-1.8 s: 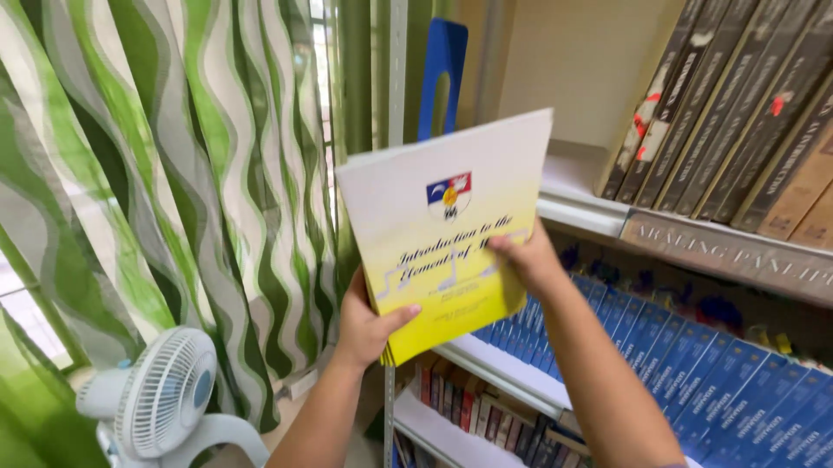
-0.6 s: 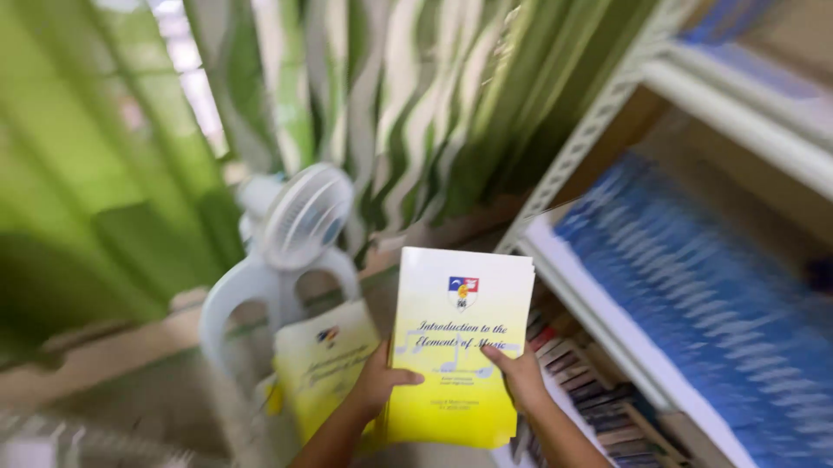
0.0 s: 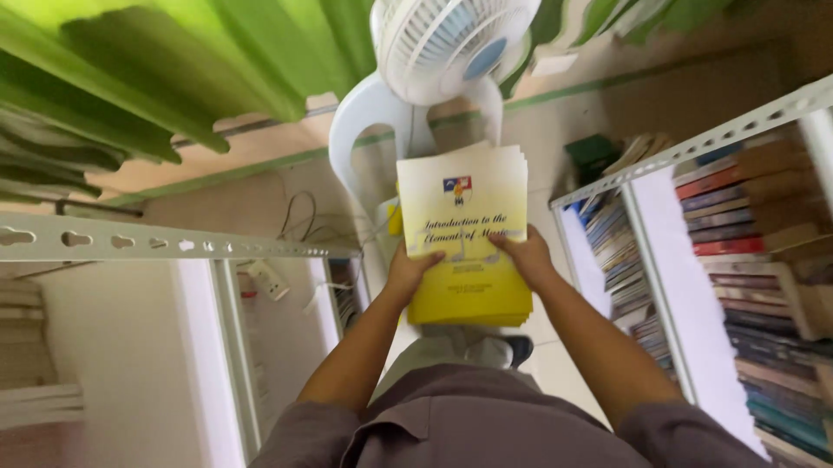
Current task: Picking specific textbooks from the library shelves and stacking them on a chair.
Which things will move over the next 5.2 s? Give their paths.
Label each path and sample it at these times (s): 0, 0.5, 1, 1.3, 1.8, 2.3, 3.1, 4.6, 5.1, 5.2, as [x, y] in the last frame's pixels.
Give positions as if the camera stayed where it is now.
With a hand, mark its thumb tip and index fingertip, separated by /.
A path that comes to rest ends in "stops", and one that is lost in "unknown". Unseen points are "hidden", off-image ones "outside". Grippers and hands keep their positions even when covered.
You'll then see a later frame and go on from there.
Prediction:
stack of yellow and white music booklets: [465, 234] [463, 242] [467, 240] [466, 239] [431, 260] stops
left hand: [443, 254]/[433, 237] [443, 269]/[424, 252] [443, 266]/[413, 238] [443, 266]/[411, 231] [531, 331]/[559, 282] [791, 382]/[812, 324] unknown
right hand: [492, 237]/[502, 230] [492, 240]/[498, 236] [509, 255]/[524, 225] [517, 265]/[531, 244] [554, 306]/[559, 283] outside unknown

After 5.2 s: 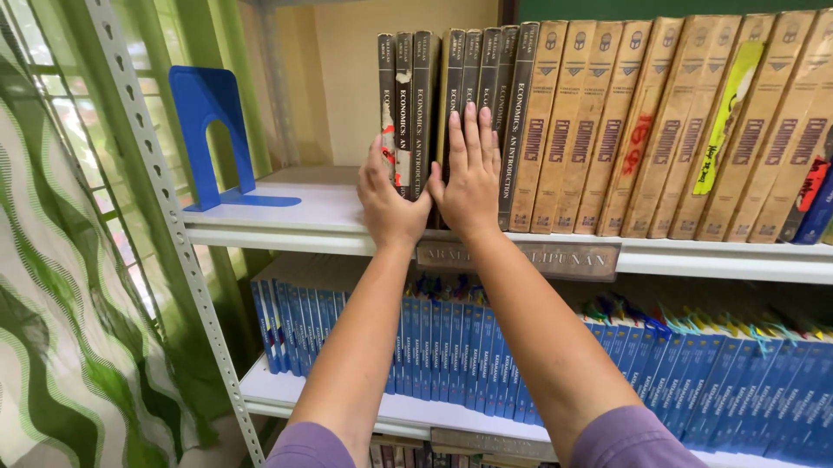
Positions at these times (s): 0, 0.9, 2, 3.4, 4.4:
bunch of dark-spined Economics textbooks: [409, 114] [359, 114] [193, 372] outside outside
left hand: [432, 175]/[374, 137] [392, 172]/[337, 150] outside/[91, 413] outside outside
right hand: [436, 164]/[457, 113] [431, 176]/[455, 120] [316, 343]/[271, 321] outside outside

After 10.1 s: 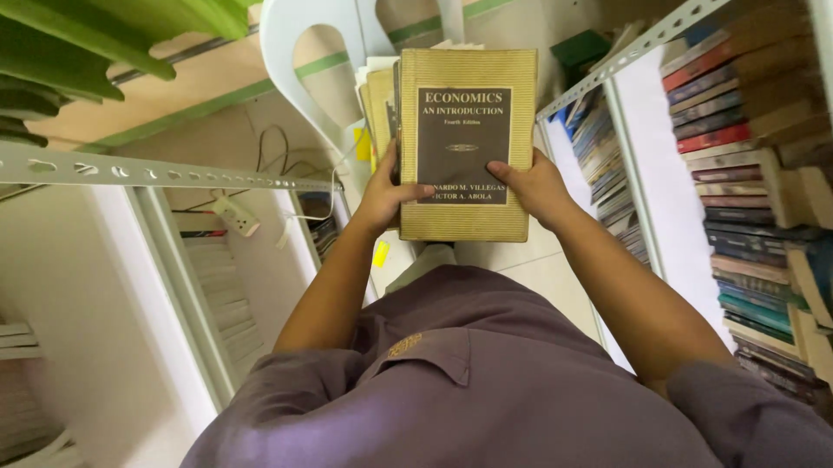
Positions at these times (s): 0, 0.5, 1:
left hand: [430, 190]/[409, 132] [426, 194]/[383, 135] [432, 134]/[391, 93]
right hand: [492, 163]/[500, 149] [481, 166]/[492, 152] [491, 147]/[507, 119]

